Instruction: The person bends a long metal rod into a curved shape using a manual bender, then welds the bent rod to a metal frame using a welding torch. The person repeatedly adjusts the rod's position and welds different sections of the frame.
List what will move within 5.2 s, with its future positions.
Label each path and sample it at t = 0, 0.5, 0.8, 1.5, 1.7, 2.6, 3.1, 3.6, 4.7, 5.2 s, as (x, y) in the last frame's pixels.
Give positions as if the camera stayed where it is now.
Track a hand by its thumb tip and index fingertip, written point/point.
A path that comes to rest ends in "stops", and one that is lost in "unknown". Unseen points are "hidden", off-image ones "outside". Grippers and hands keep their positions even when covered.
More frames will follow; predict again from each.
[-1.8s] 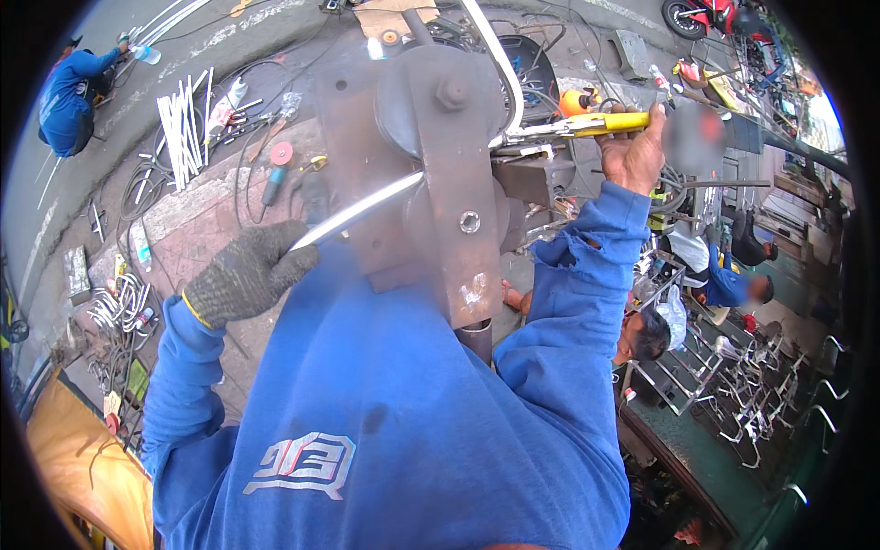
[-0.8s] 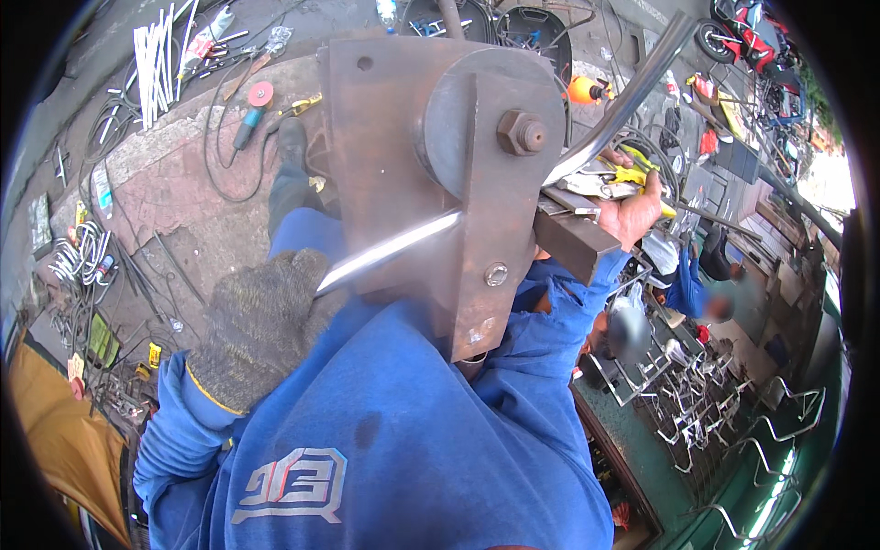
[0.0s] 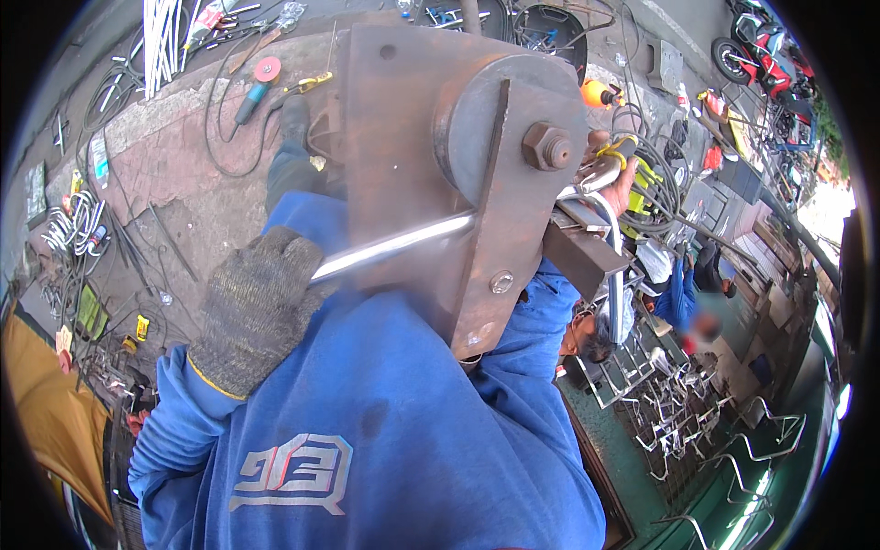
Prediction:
bent shiny metal rod: (454, 224) (467, 228) (492, 235) (482, 228) (448, 208) (539, 167) (543, 168) (541, 169) (515, 171) (521, 165)
left hand: (328, 288)/(309, 259) (347, 306)/(315, 281) (360, 321)/(331, 296) (343, 302)/(314, 278) (320, 275)/(294, 253) (307, 273)/(279, 255) (308, 280)/(280, 264) (306, 273)/(279, 259) (332, 268)/(311, 252) (328, 260)/(311, 249)
right hand: (641, 163)/(604, 136) (662, 232)/(629, 200) (688, 242)/(685, 226) (678, 232)/(674, 207) (645, 233)/(651, 204) (626, 268)/(616, 226) (656, 273)/(666, 235) (640, 283)/(660, 253) (574, 232)/(555, 191) (554, 219)/(558, 198)

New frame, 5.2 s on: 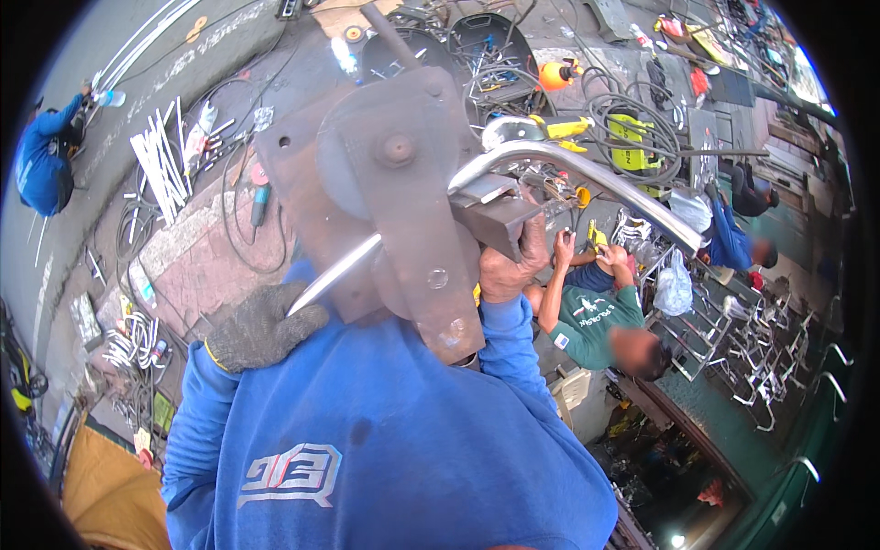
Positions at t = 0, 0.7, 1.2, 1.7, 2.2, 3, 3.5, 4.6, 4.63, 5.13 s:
bent shiny metal rod: (465, 176) (451, 169) (453, 168) (465, 175) (465, 177) (436, 242) (420, 223) (376, 201) (376, 201) (389, 198)
yellow-handled locking pliers: (539, 132) (539, 132) (539, 132) (558, 149) (565, 150) (592, 154) (586, 149) (570, 138) stops
left hand: (323, 315)/(315, 311) (318, 312)/(301, 327) (315, 315)/(294, 341) (307, 324)/(303, 329) (302, 314)/(296, 290) (320, 320)/(321, 291) (321, 311)/(320, 277) (322, 311)/(307, 294) (321, 314)/(306, 292) (311, 303)/(308, 265)
right hand: (510, 210)/(510, 189) (506, 207)/(514, 186) (542, 208)/(511, 180) (592, 130)/(572, 124) (578, 128)/(582, 120) (623, 157)/(559, 123) (590, 145)/(538, 121) (530, 116)/(512, 113) (531, 116)/(512, 113) (549, 122)/(534, 114)

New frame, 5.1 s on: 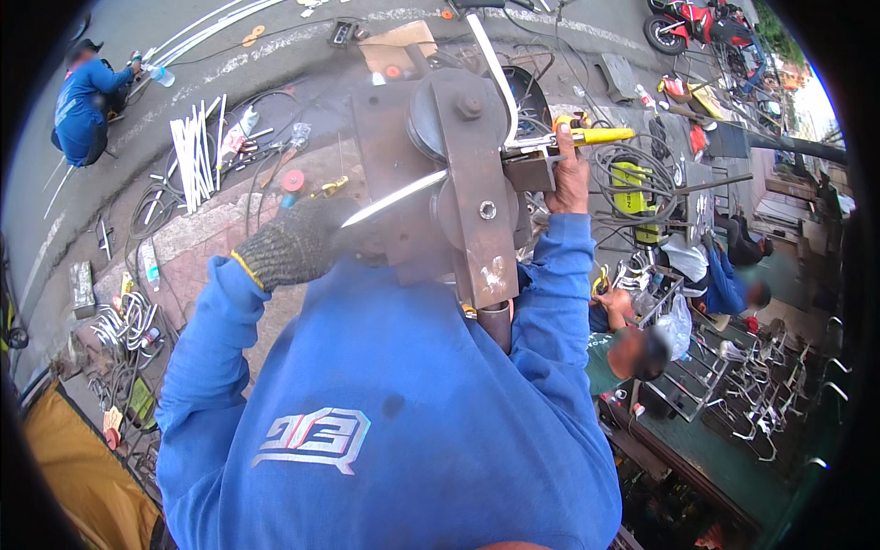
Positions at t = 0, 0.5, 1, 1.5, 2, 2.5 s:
bent shiny metal rod: (435, 177) (441, 192) (452, 209) (509, 153) (538, 138) (537, 117)
left hand: (358, 241)/(358, 214) (371, 248)/(355, 265) (389, 251)/(402, 247) (374, 178)/(382, 168) (435, 153)/(430, 123) (536, 102)/(530, 100)
right hand: (564, 127)/(551, 129) (570, 143)/(555, 140) (583, 159)/(570, 148) (566, 132)/(556, 133) (581, 130)/(559, 107) (564, 121)/(544, 101)

